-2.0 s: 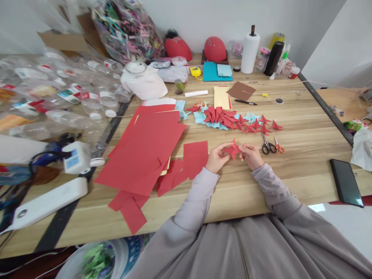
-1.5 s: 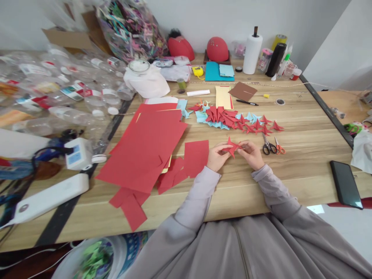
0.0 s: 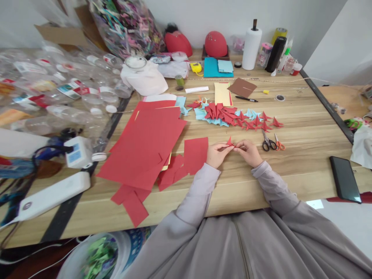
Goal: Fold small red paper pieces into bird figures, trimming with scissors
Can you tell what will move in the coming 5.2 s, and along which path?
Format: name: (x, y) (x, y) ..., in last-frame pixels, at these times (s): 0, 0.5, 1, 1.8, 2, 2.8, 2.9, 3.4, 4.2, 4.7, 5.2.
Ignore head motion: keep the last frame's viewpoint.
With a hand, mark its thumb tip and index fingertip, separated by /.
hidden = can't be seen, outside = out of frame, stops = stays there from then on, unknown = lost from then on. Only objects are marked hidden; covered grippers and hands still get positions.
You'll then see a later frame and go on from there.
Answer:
small red folded paper bird: (230, 143) (231, 144) (232, 144) (233, 146) (232, 145) (233, 147) (233, 148) (232, 148) (231, 151) (230, 153) (232, 147)
right hand: (233, 148)/(236, 149) (234, 148)/(236, 150) (238, 145)/(239, 148) (238, 144)/(238, 150) (235, 148)/(235, 148) (234, 148)/(235, 151) (235, 147)/(234, 152) (236, 147)/(235, 152) (231, 154)/(234, 156) (230, 155)/(234, 157) (234, 151)/(236, 153)

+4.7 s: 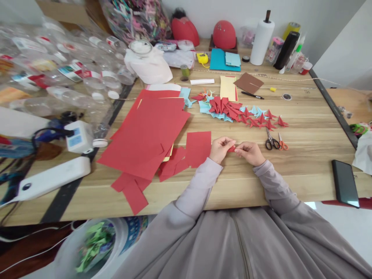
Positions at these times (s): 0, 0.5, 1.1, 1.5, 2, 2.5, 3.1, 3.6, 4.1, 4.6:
small red folded paper bird: (232, 149) (236, 143) (240, 152) (241, 148) (239, 144) (240, 144) (239, 145) (240, 145) (235, 146) (236, 146)
left hand: (237, 141)/(233, 143) (239, 147)/(235, 144) (241, 153)/(236, 152) (242, 151)/(238, 145) (240, 146)/(237, 139) (236, 143)/(231, 137) (236, 143)/(230, 137) (236, 145)/(230, 140) (228, 143)/(225, 137) (235, 145)/(231, 145)
right hand: (233, 151)/(236, 153) (238, 147)/(239, 150) (239, 143)/(240, 151) (243, 140)/(241, 148) (239, 144)/(242, 149) (238, 145)/(241, 149) (237, 146)/(239, 147) stops

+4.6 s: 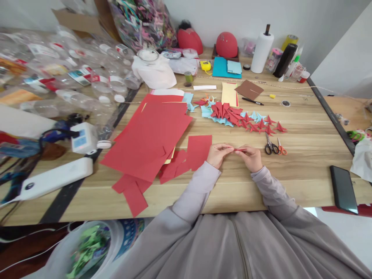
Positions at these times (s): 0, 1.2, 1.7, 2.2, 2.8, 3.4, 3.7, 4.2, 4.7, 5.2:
left hand: (235, 149)/(231, 149) (235, 147)/(231, 147) (227, 141)/(229, 144) (237, 150)/(233, 146) (234, 146)/(231, 142) (234, 147)/(228, 139) (233, 146)/(229, 140) (231, 144)/(229, 139) (232, 145)/(231, 140) (235, 147)/(232, 145)

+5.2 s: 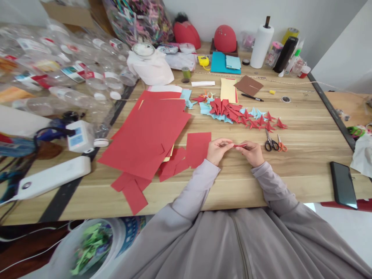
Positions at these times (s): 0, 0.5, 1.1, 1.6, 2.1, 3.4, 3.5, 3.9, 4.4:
left hand: (235, 144)/(232, 142) (228, 140)/(230, 137) (233, 143)/(230, 135) (230, 143)/(230, 135) (232, 144)/(232, 137) (236, 147)/(234, 144) stops

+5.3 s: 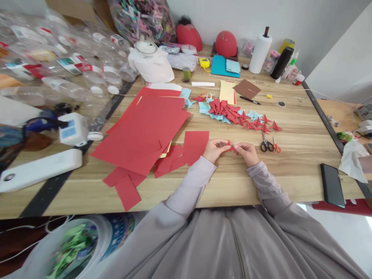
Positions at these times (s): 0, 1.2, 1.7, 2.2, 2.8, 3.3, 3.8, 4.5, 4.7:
small red folded paper bird: (231, 146) (229, 145) (229, 144) (230, 145) (229, 143) (230, 144) (232, 143) (234, 142) (237, 141)
right hand: (235, 146)/(233, 148) (232, 148)/(234, 149) (231, 150)/(232, 147) (233, 147)/(234, 147) (234, 146)/(233, 149) (233, 146)/(234, 150) (235, 143)/(236, 148) (237, 143)/(237, 145) (241, 140)/(239, 144)

